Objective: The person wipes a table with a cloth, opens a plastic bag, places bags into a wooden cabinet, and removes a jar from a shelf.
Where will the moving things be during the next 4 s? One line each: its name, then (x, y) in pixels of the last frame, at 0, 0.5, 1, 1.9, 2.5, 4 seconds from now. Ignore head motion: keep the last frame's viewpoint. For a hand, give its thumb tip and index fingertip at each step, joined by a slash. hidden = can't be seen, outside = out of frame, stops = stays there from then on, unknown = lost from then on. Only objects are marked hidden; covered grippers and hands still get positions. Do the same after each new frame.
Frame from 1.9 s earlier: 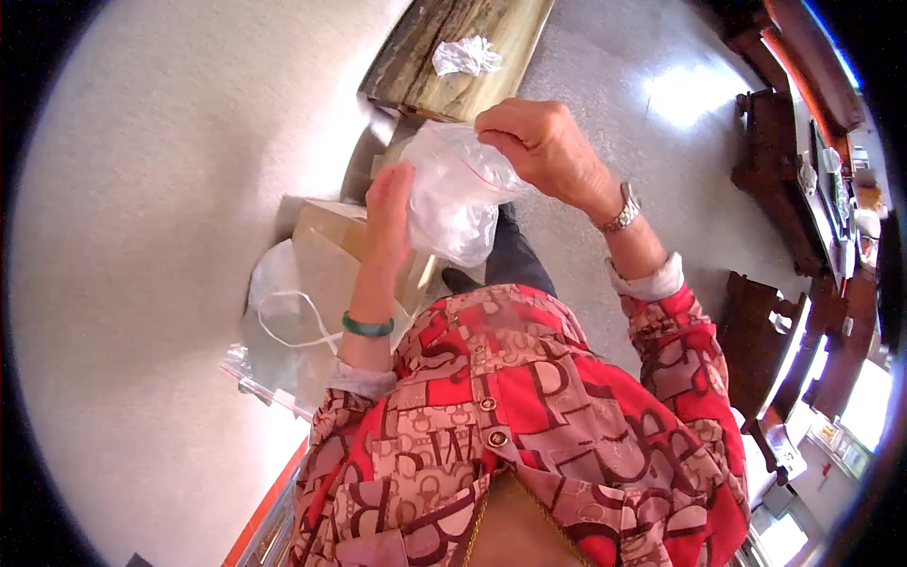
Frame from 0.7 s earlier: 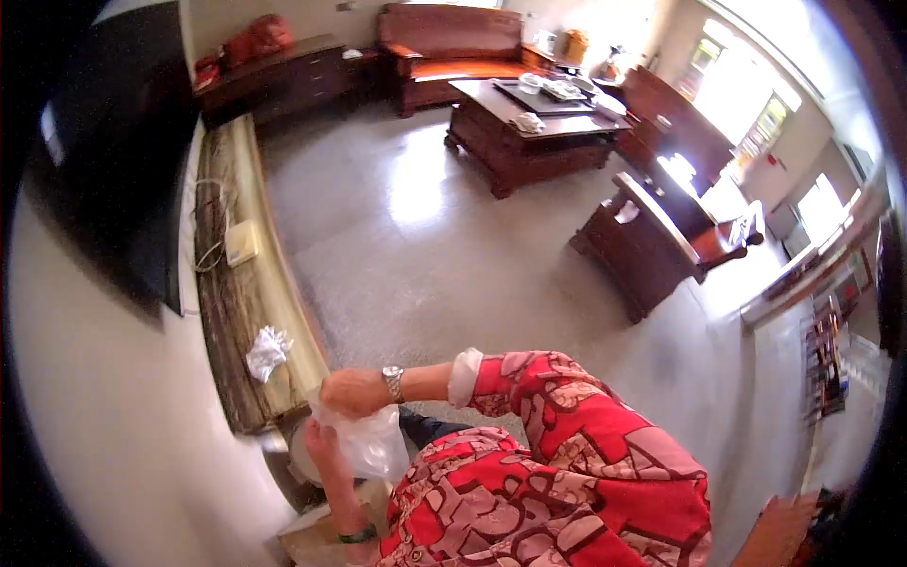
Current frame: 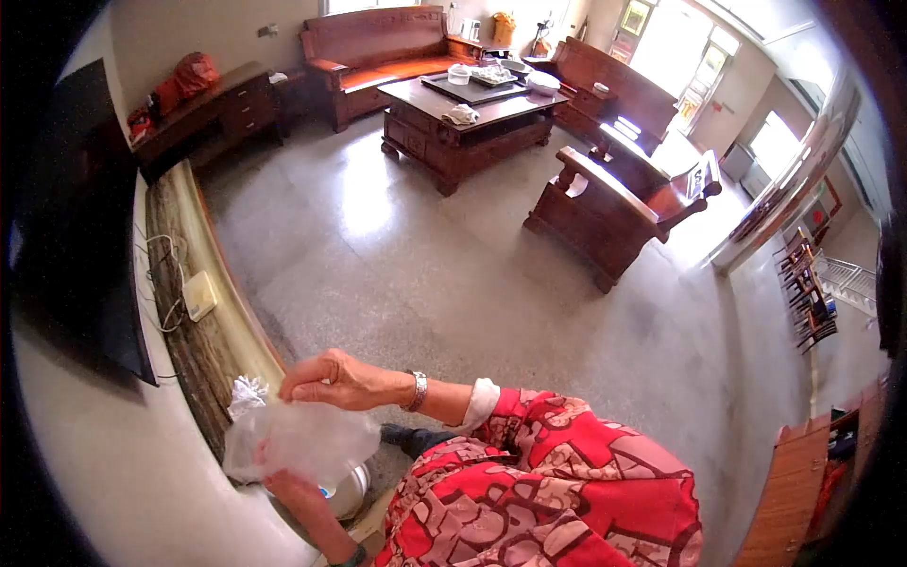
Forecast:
clear plastic zip bag: (300, 442) (357, 464) (334, 411) (374, 442) (374, 442) (332, 477)
left hand: (271, 459)/(266, 438) (325, 454)/(329, 458) (247, 477)/(244, 472) (258, 486)/(261, 488) (397, 509)/(399, 511) (379, 498)/(382, 496)
right hand: (297, 401)/(286, 392) (339, 444)/(336, 429) (300, 407)/(297, 403) (272, 435)/(280, 438) (374, 432)/(375, 431) (354, 441)/(357, 445)

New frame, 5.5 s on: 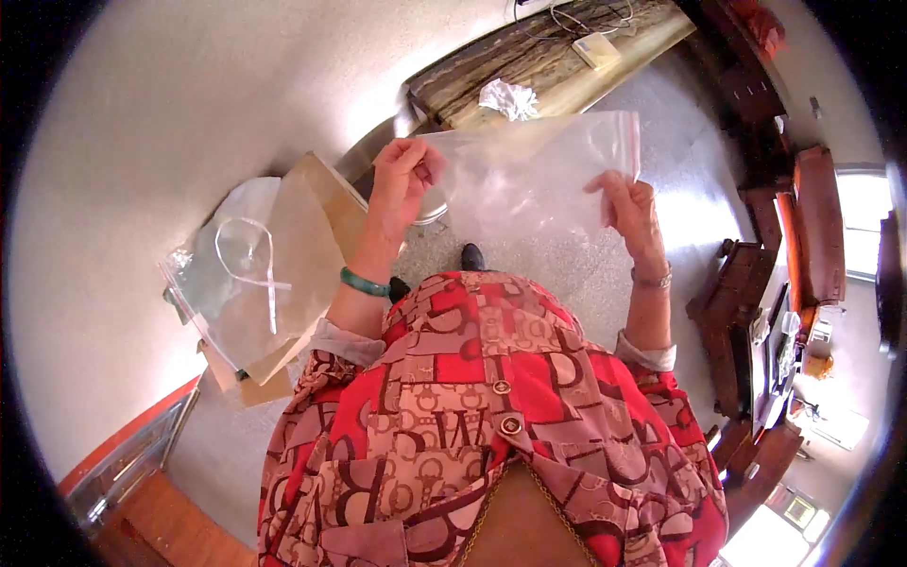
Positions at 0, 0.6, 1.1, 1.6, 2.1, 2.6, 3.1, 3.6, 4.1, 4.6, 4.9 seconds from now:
clear plastic zip bag: (531, 177) (523, 152) (501, 164) (474, 135) (374, 147) (283, 231) (278, 318) (279, 362) (276, 418) (266, 481) (264, 483)
left hand: (417, 141)/(420, 147) (447, 165)/(431, 122) (462, 121)/(470, 120) (441, 97)/(445, 89) (340, 121)/(344, 114) (266, 216)/(271, 214) (285, 309)/(286, 303) (295, 342)/(298, 339) (283, 403)/(284, 401) (278, 476)/(278, 476) (274, 483)/(276, 481)
right hand: (606, 177)/(591, 195) (554, 156)/(562, 158) (569, 139)/(567, 136) (556, 113)/(560, 120) (467, 119)/(476, 120) (355, 184)/(366, 183) (312, 290)/(314, 277) (291, 344)/(295, 341) (289, 392)/(287, 386) (278, 459)/(279, 446) (276, 454)/(278, 440)

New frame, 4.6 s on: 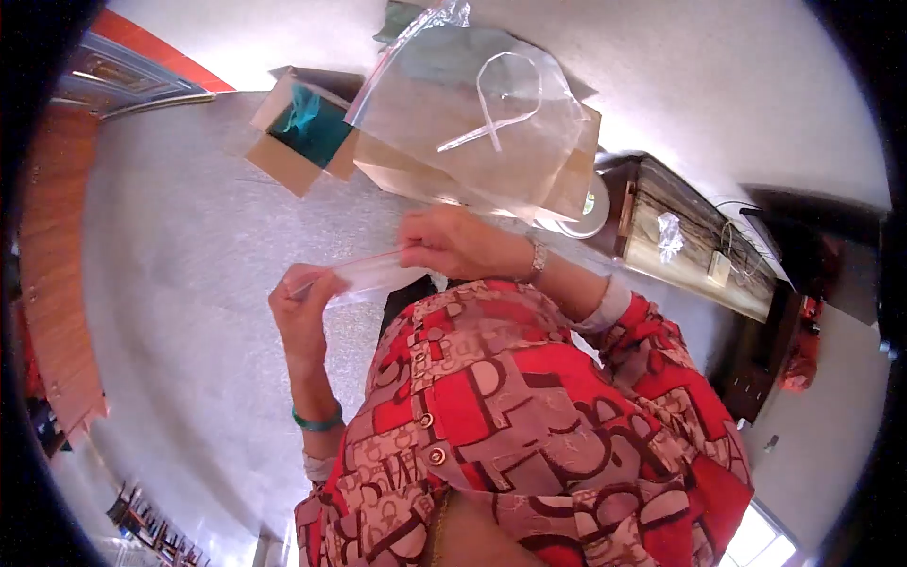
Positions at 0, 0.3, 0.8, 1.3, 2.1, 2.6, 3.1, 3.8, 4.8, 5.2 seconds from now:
clear plastic zip bag: (371, 275) (353, 276) (309, 251) (196, 308) (70, 270) (50, 283) (36, 288) (31, 304) hidden hidden
left hand: (330, 277)/(331, 277) (308, 279)/(312, 277) (273, 282)/(275, 280) (178, 341)/(180, 336) (68, 301)/(74, 286) (51, 297)/(52, 294) (35, 304)/(37, 294) (34, 317)/(32, 311) unknown
right hand: (407, 265)/(420, 254) (389, 254)/(407, 243) (346, 208)/(356, 208) (207, 278)/(210, 279) (67, 241)/(69, 246) (55, 259)/(57, 260) (38, 264)/(40, 263) unknown

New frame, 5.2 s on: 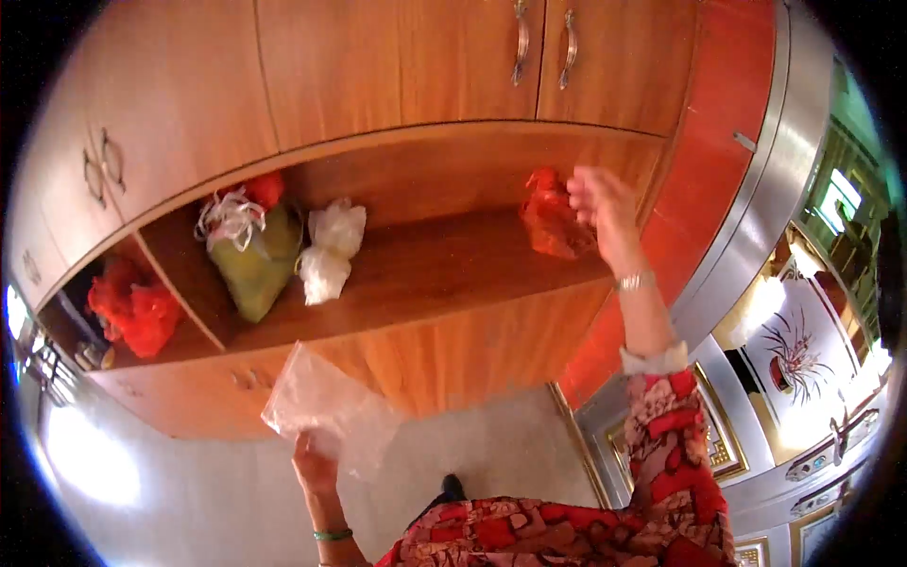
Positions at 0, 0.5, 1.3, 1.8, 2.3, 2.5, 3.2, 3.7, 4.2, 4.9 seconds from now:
clear plastic zip bag: (333, 411) (398, 321) (553, 196) (603, 148) (641, 175) (645, 182) (613, 178) (624, 84) (573, 39) (549, 38)
wooden cabinet door, right-hinged: (618, 62) (616, 54) (756, 126) (752, 146) (747, 137) stops
left hand: (304, 433)/(310, 428) (367, 335)/(376, 334) (514, 176)/(522, 180) (573, 115)/(585, 121) (617, 133)/(621, 137) (629, 142)/(631, 146) (574, 168)/(567, 170) (472, 126)/(471, 115) (459, 127)/(461, 118) (460, 130)/(461, 122)
right hand: (589, 171)/(578, 174) (563, 44)/(572, 63) (809, 203)/(800, 195) (804, 230)/(793, 225) (711, 226)/(701, 219) (656, 223)/(645, 221) (640, 195)/(633, 199) (650, 92)/(647, 90) (563, 22)/(551, 23) (563, 41)/(565, 39)

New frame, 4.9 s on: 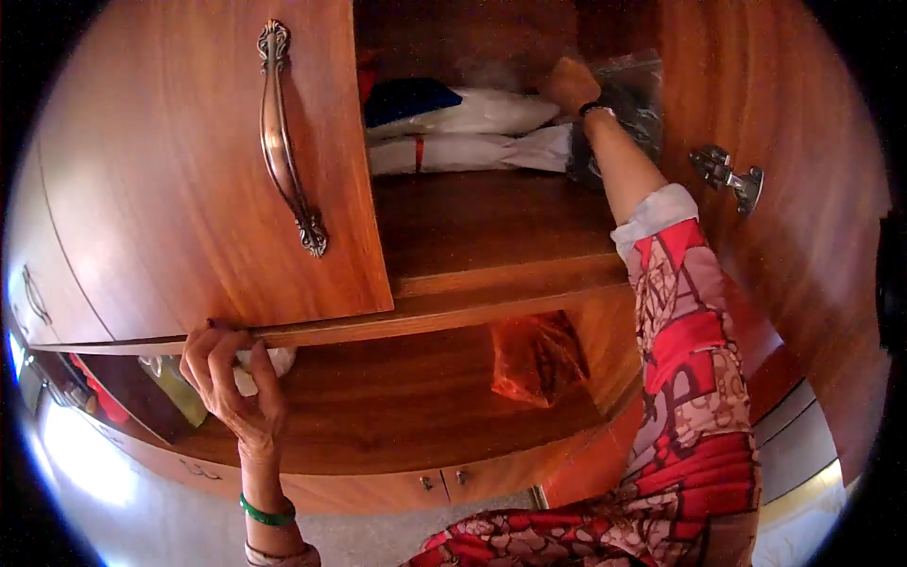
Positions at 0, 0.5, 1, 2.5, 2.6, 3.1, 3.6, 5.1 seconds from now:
wooden cabinet door, left-hinged: (206, 170) (206, 170) (206, 170) (206, 170) (206, 170) (206, 170) (206, 170) (148, 78)
left hand: (246, 347)/(238, 339) (254, 348)/(241, 338) (240, 339)/(233, 331) (234, 352)/(226, 351) (233, 352)/(224, 349) (231, 356)/(222, 352) (234, 355)/(222, 351) (247, 135)/(254, 141)
right hand: (533, 76)/(540, 72) (549, 100)/(548, 84) (663, 132)/(660, 120) unknown

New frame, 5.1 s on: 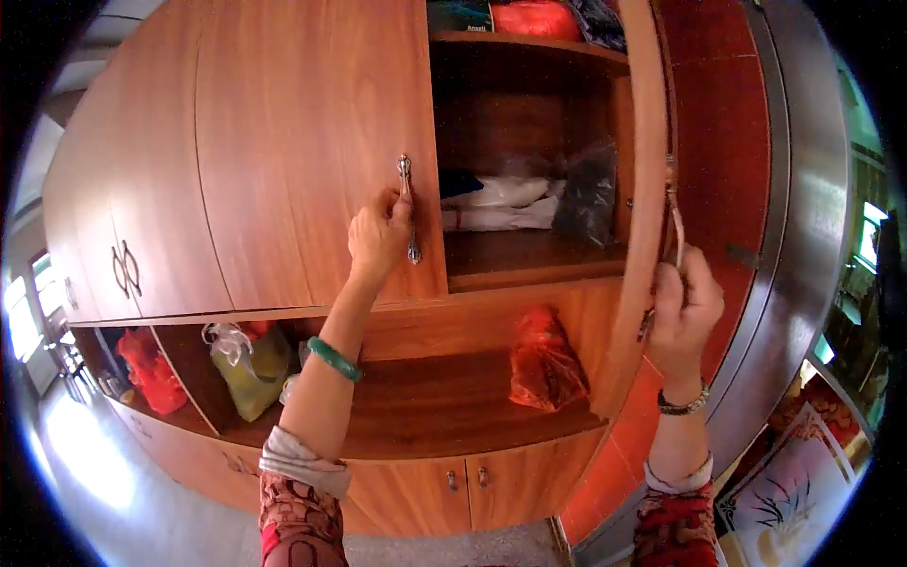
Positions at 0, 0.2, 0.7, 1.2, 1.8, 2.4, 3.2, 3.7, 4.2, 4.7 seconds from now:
wooden cabinet door, right-hinged: (645, 184) (635, 185) (641, 162) (661, 134) (709, 117) (702, 125) (707, 154) (702, 173) (690, 203) (696, 221)
wooden cabinet door, left-hinged: (315, 149) (309, 154) (148, 224) (141, 248) (132, 238) (140, 257) (151, 279) (155, 291) (155, 350) (150, 352)
left hand: (407, 198)/(401, 200) (392, 221)/(374, 237) (95, 327)/(115, 308) (84, 349)/(97, 327) (81, 353)/(93, 328) unknown
right hand: (663, 265)/(666, 270) (647, 262)/(657, 275) (653, 258)/(660, 281) (670, 258)/(673, 264) (747, 270)/(734, 254) (748, 265)/(739, 245) (747, 264)/(739, 243) (748, 265)/(739, 245) (750, 252)/(744, 231) (748, 253)/(746, 228)

